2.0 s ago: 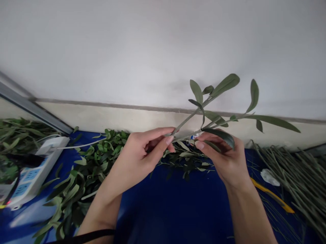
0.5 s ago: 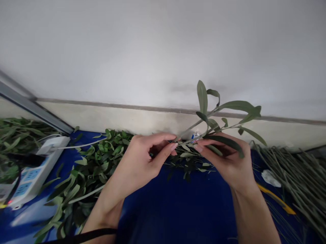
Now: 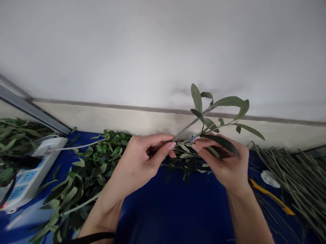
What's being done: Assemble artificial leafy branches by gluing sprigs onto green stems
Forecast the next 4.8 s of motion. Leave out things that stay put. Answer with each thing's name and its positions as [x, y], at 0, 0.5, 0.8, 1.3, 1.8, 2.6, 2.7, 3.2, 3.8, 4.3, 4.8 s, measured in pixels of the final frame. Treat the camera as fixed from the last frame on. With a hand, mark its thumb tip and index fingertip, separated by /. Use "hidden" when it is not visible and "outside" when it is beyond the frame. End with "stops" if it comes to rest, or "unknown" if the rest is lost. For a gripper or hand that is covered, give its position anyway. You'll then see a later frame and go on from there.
long green stem with leafy tip: [173, 138] [174, 138] [175, 136] [178, 138] [180, 138] [181, 139] [183, 139] [183, 137] [187, 138] [187, 142] [186, 144]
short leafy sprig: [222, 126] [221, 126] [222, 124] [224, 121] [221, 123] [225, 127] [226, 125] [226, 123] [228, 127] [229, 129] [227, 130]
left hand: [175, 144]/[180, 144] [176, 144]/[178, 154] [178, 144]/[183, 141] [179, 145]/[185, 137] [179, 146]/[186, 137] [185, 144]/[187, 152] [186, 144]/[188, 151] [184, 143]/[190, 137] [185, 145]/[193, 138] [185, 148]/[192, 138] [183, 149]/[190, 140]
right hand: [195, 148]/[198, 148] [195, 147]/[196, 148] [195, 147]/[199, 145] [193, 144]/[199, 140] [194, 144]/[201, 144] [198, 146]/[214, 154] [199, 145]/[224, 156] [196, 144]/[197, 143] [197, 144]/[196, 147] [195, 145]/[195, 148] [194, 147]/[193, 150]

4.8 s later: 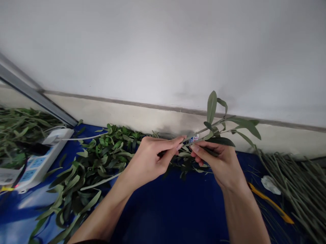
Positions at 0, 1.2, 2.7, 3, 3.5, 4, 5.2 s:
long green stem with leafy tip: [183, 142] [183, 142] [181, 139] [182, 139] [183, 139] [182, 141] [174, 146]
short leafy sprig: [226, 131] [225, 131] [230, 134] [240, 143] [234, 136] [232, 137] [228, 135]
left hand: [180, 147]/[188, 138] [181, 148]/[188, 142] [179, 145]/[186, 139] [177, 144]/[187, 137] [183, 144]/[189, 138] [184, 145]/[186, 139] [189, 144]/[186, 146]
right hand: [191, 146]/[190, 149] [190, 147]/[189, 150] [196, 149]/[193, 146] [222, 155]/[202, 146] [197, 151]/[193, 149] [194, 153]/[194, 150] [187, 156]/[190, 152]

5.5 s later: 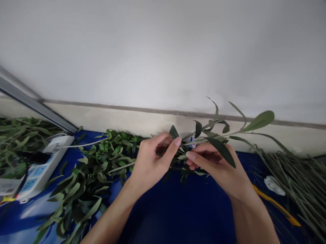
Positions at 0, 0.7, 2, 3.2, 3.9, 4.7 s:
long green stem with leafy tip: [168, 148] [176, 141] [188, 150] [187, 195] [176, 195] [176, 195]
short leafy sprig: [227, 136] [238, 139] [246, 161] [263, 232] [230, 214] [230, 214]
broad-leaved olive sprig: hidden hidden hidden [194, 162] [187, 153] [186, 133]
left hand: [181, 140]/[176, 152] [178, 145]/[184, 136] [195, 157]/[195, 160] [198, 204]/[196, 199] [178, 148]/[174, 151] [163, 149]/[158, 155]
right hand: [186, 160]/[188, 158] [216, 158]/[214, 140] [271, 159]/[266, 152] [291, 201]/[273, 168] [205, 158]/[202, 158] [217, 154]/[215, 155]

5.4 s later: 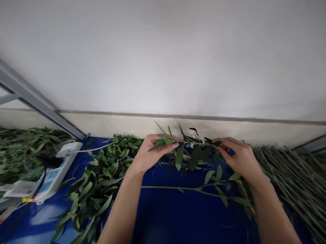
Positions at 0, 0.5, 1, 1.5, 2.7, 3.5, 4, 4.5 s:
broad-leaved olive sprig: [184, 143] [244, 84] [242, 91] [238, 98] [281, 147] [256, 197] [256, 204] [249, 202]
left hand: [180, 145]/[182, 143] [180, 138]/[181, 131] [189, 149]/[195, 139] [190, 153]/[196, 138] [182, 144]/[184, 147] [180, 185]/[181, 187] [181, 190]/[183, 191] [182, 191]/[183, 192]
right hand: [218, 147]/[215, 147] [221, 138]/[220, 138] [202, 128]/[201, 132] [199, 129]/[198, 131] [242, 144]/[240, 146] [204, 190]/[204, 190] [206, 194]/[205, 195] [205, 195]/[204, 195]

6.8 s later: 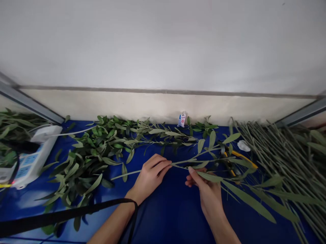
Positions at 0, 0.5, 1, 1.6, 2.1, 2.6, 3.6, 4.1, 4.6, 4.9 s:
short leafy sprig: [214, 149] [216, 149] [214, 147] [208, 152] [203, 155] stops
broad-leaved olive sprig: [239, 182] [234, 181] [230, 177] [208, 177] stops
narrow-leaved olive sprig: [165, 134] [165, 134] [165, 134] [165, 134] [165, 134] [156, 130] [135, 124] [151, 135] [160, 136] [181, 103]
left hand: [171, 166]/[173, 165] [171, 166]/[174, 165] [171, 165]/[173, 164] [165, 153]/[165, 153] [154, 138]/[159, 138] [160, 145]/[159, 144] [141, 123]/[140, 126] [162, 135]/[157, 138] [171, 134]/[166, 139] [179, 118]/[177, 106]
right hand: [187, 169]/[190, 172] [188, 166]/[193, 172] [185, 170]/[188, 174] [184, 128]/[181, 137] [178, 145]/[175, 146] [174, 140]/[170, 141] [183, 132]/[178, 125] [192, 133]/[187, 133] [192, 135]/[190, 136] [208, 124]/[205, 126]

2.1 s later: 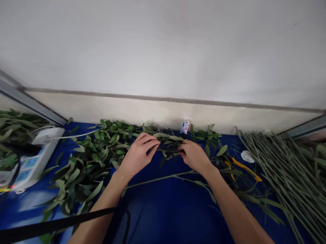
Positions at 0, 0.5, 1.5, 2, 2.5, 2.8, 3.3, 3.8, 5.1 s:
narrow-leaved olive sprig: [167, 139] [159, 137] [140, 132] [155, 143] [164, 145] [185, 111] [230, 66] [230, 70] [248, 70]
left hand: [158, 146]/[162, 146] [164, 154]/[162, 152] [147, 132]/[144, 134] [167, 145]/[161, 147] [177, 145]/[171, 149] [185, 129]/[183, 115] [181, 133]/[188, 123] [181, 133]/[190, 124] [180, 134]/[186, 131]
right hand: [181, 152]/[178, 154] [177, 148]/[174, 149] [188, 142]/[183, 135] [196, 143]/[191, 142] [196, 144]/[194, 145] [213, 134]/[210, 136] [197, 108]/[195, 111] [196, 111]/[196, 113] [201, 110]/[199, 109]

